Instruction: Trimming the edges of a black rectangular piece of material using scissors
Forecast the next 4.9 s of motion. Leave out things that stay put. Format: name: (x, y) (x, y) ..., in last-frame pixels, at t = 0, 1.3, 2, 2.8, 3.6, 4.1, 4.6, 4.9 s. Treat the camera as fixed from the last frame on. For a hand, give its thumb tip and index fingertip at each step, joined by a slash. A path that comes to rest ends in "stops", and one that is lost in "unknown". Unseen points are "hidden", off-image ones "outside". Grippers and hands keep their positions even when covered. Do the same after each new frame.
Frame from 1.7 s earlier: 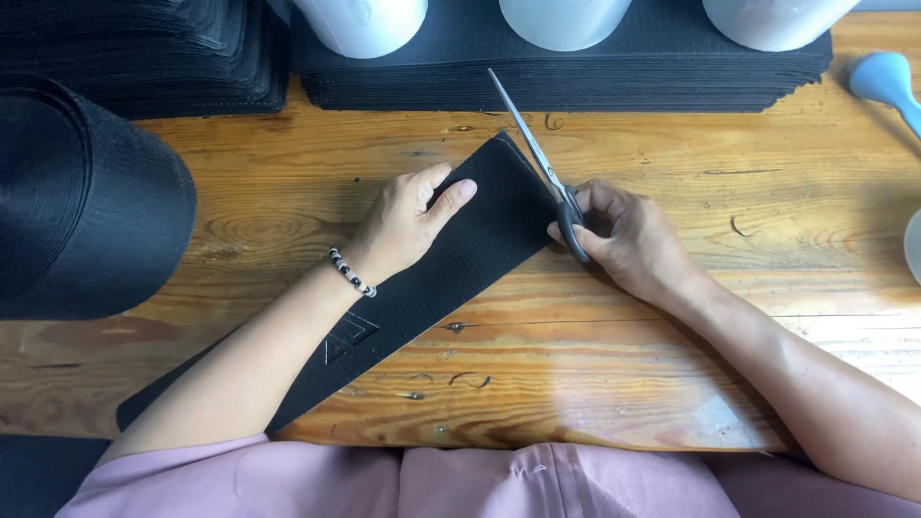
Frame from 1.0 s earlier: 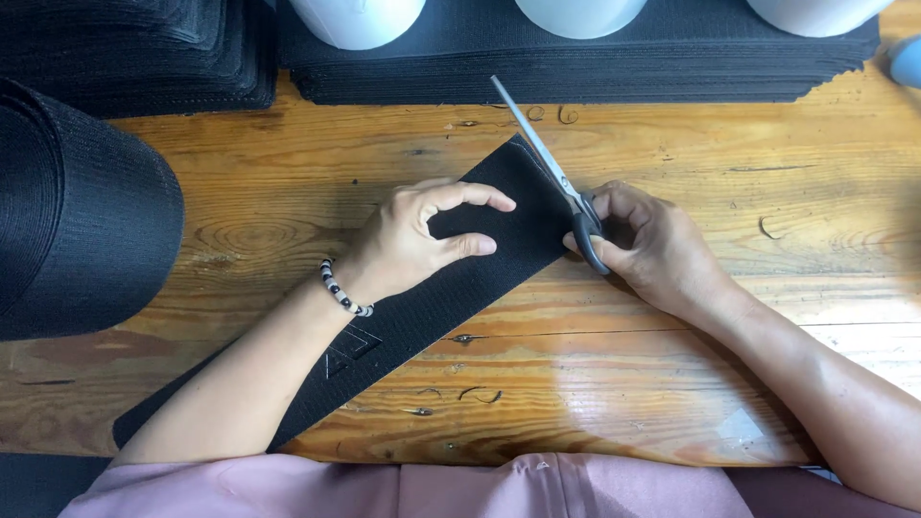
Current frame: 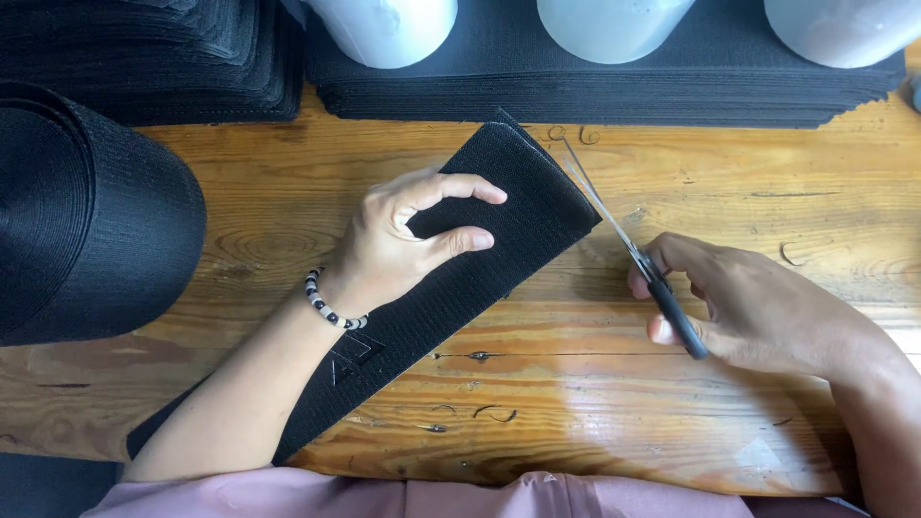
left hand: (493, 240)/(495, 199) (492, 237)/(492, 199) (492, 236)/(490, 202) (488, 242)/(480, 217) (490, 244)/(479, 221) stops
right hand: (640, 331)/(646, 297) (645, 328)/(654, 320) (625, 329)/(667, 296) (630, 343)/(671, 292) (630, 342)/(658, 295) (631, 334)/(671, 292) (626, 343)/(659, 294) (627, 342)/(664, 297)

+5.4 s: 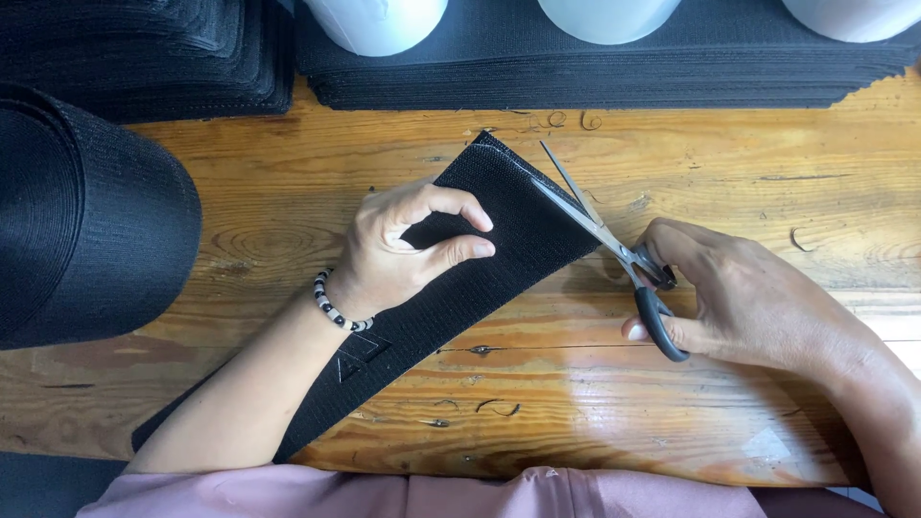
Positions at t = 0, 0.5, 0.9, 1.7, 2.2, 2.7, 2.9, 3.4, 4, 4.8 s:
left hand: (492, 245)/(480, 224) (492, 246)/(480, 223) (496, 249)/(485, 229) (498, 253)/(489, 232) (498, 254)/(489, 232) (502, 259)/(493, 238) (502, 259)/(493, 238) (508, 264)/(499, 243) (508, 269)/(502, 248) (505, 269)/(499, 251)
right hand: (627, 333)/(663, 288) (644, 316)/(675, 285) (629, 327)/(669, 289) (631, 328)/(667, 291) (638, 315)/(673, 286) (638, 328)/(673, 291) (639, 323)/(677, 291) (636, 325)/(669, 293) (628, 327)/(666, 293) (628, 325)/(665, 292)

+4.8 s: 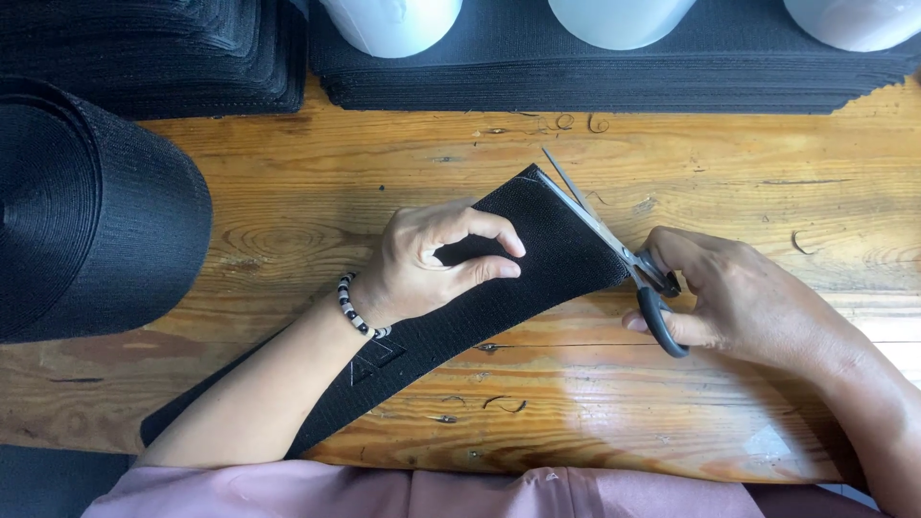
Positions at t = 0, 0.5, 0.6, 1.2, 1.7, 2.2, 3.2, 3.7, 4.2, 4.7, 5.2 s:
left hand: (516, 267)/(511, 249) (520, 269)/(516, 252) (522, 269)/(517, 252) (521, 269)/(517, 255) (522, 270)/(517, 253) (522, 266)/(525, 252) (512, 246)/(529, 247) (515, 250)/(532, 254) (518, 252)/(534, 253) (517, 253)/(535, 257) (520, 256)/(538, 260)
right hand: (633, 323)/(669, 291) (633, 328)/(663, 291) (631, 325)/(664, 291) (634, 323)/(662, 287) (641, 312)/(665, 288) (628, 324)/(655, 286) (629, 319)/(651, 291) (626, 320)/(645, 286) (626, 318)/(653, 287) (625, 312)/(659, 281) (621, 312)/(648, 278)

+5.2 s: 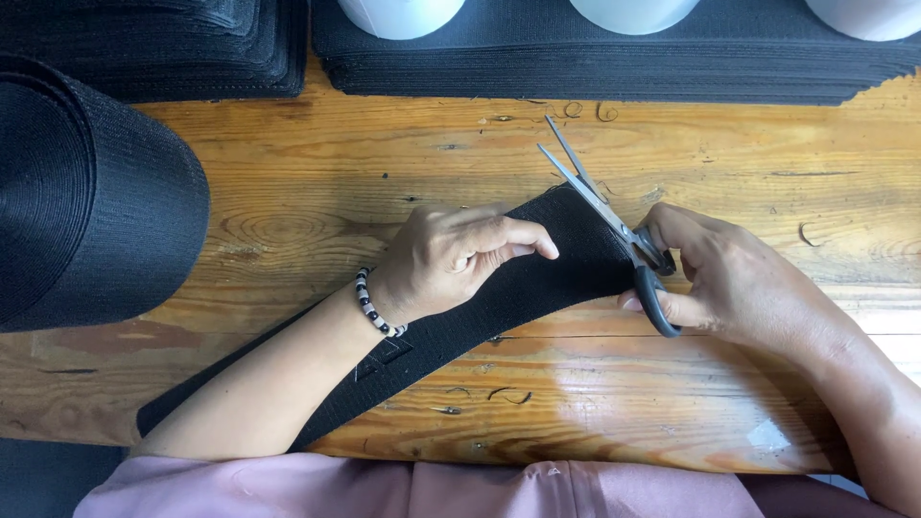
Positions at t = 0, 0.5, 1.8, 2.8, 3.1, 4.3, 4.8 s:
black-handled scissors: (625, 233) (623, 228) (621, 226) (629, 210) (712, 166) (652, 207) (645, 212)
left hand: (529, 245)/(548, 249) (531, 244)/(551, 250) (534, 246)/(554, 252) (535, 235)/(516, 222) (529, 233)/(498, 223) (528, 232)/(504, 225) (527, 204)/(498, 233)
right hand: (628, 303)/(656, 269) (625, 300)/(652, 269) (623, 297)/(652, 266) (612, 259)/(644, 256) (677, 235)/(685, 221) (624, 259)/(635, 254) (617, 258)/(630, 256)

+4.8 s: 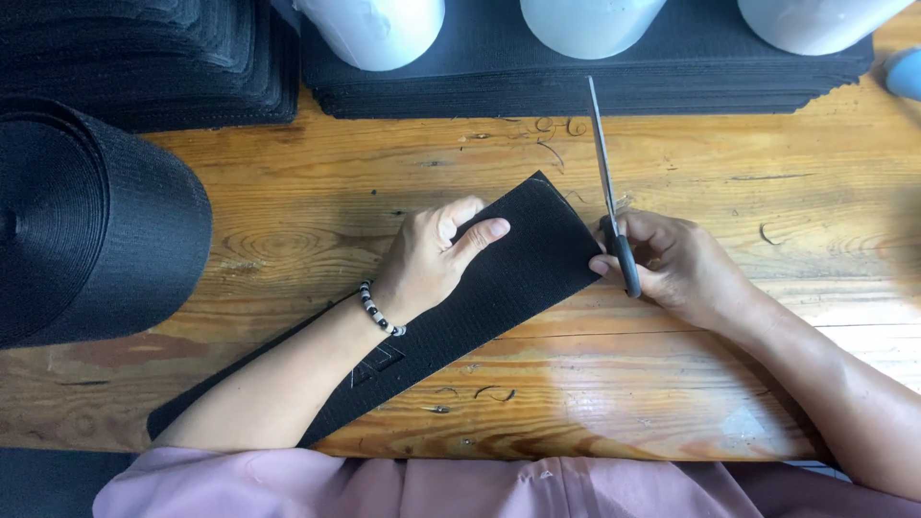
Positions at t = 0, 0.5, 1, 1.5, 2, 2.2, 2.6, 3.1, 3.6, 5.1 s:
black-handled scissors: (613, 220) (610, 217) (629, 226) (619, 260) (640, 250) (623, 260) (616, 261) (609, 258) (609, 262) (619, 224)
left hand: (500, 217)/(476, 244) (506, 229)/(473, 243) (502, 231)/(481, 230) (494, 233)/(480, 228) (492, 233)/(469, 240) (492, 236)/(476, 238) (493, 236)/(483, 230) (492, 238)/(487, 234) (490, 241)/(482, 238) (487, 243)/(453, 260)
right hand: (589, 263)/(602, 261) (597, 268)/(619, 269) (640, 293)/(627, 277) (639, 340)/(655, 294) (653, 329)/(680, 292) (644, 337)/(662, 299) (631, 342)/(655, 297) (627, 344)/(648, 294) (618, 348)/(653, 290) (659, 259)/(665, 233)

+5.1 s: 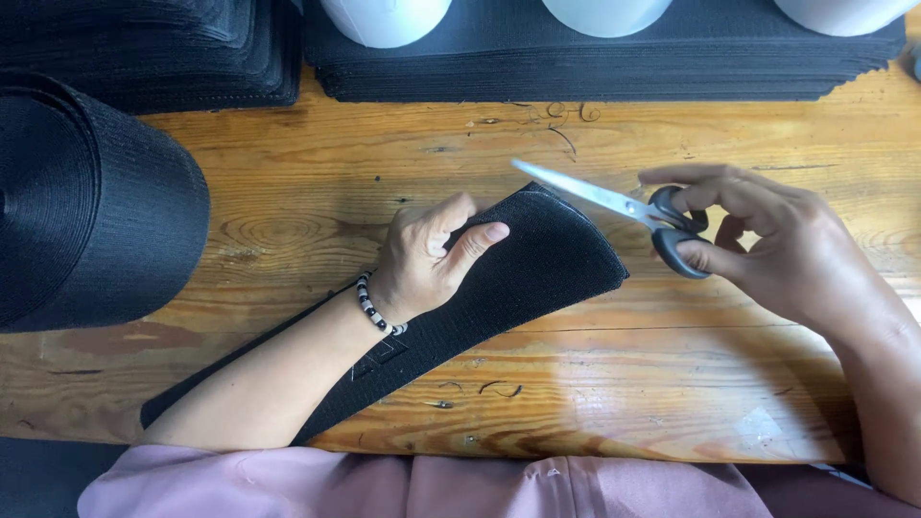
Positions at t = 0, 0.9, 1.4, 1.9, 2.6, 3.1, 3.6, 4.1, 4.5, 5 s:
black-handled scissors: (635, 210) (617, 202) (617, 193) (613, 189) (615, 193) (611, 194) (618, 194) (622, 192) stops
left hand: (496, 228)/(460, 246) (517, 205)/(491, 231) (505, 192)/(505, 212) (516, 196)/(520, 206) (514, 191)/(510, 213) (516, 202)/(507, 222) (508, 207)/(518, 196) (490, 241)/(482, 226) (476, 253)/(471, 245) (495, 245)/(492, 226)
right hand: (677, 248)/(684, 220) (590, 247)/(609, 251) (596, 238)/(607, 243) (595, 240)/(606, 246) (596, 242)/(609, 248) (595, 248)/(613, 252) (600, 246)/(613, 254) (612, 245)/(640, 260) (613, 241)/(619, 259) (616, 243)/(627, 261)

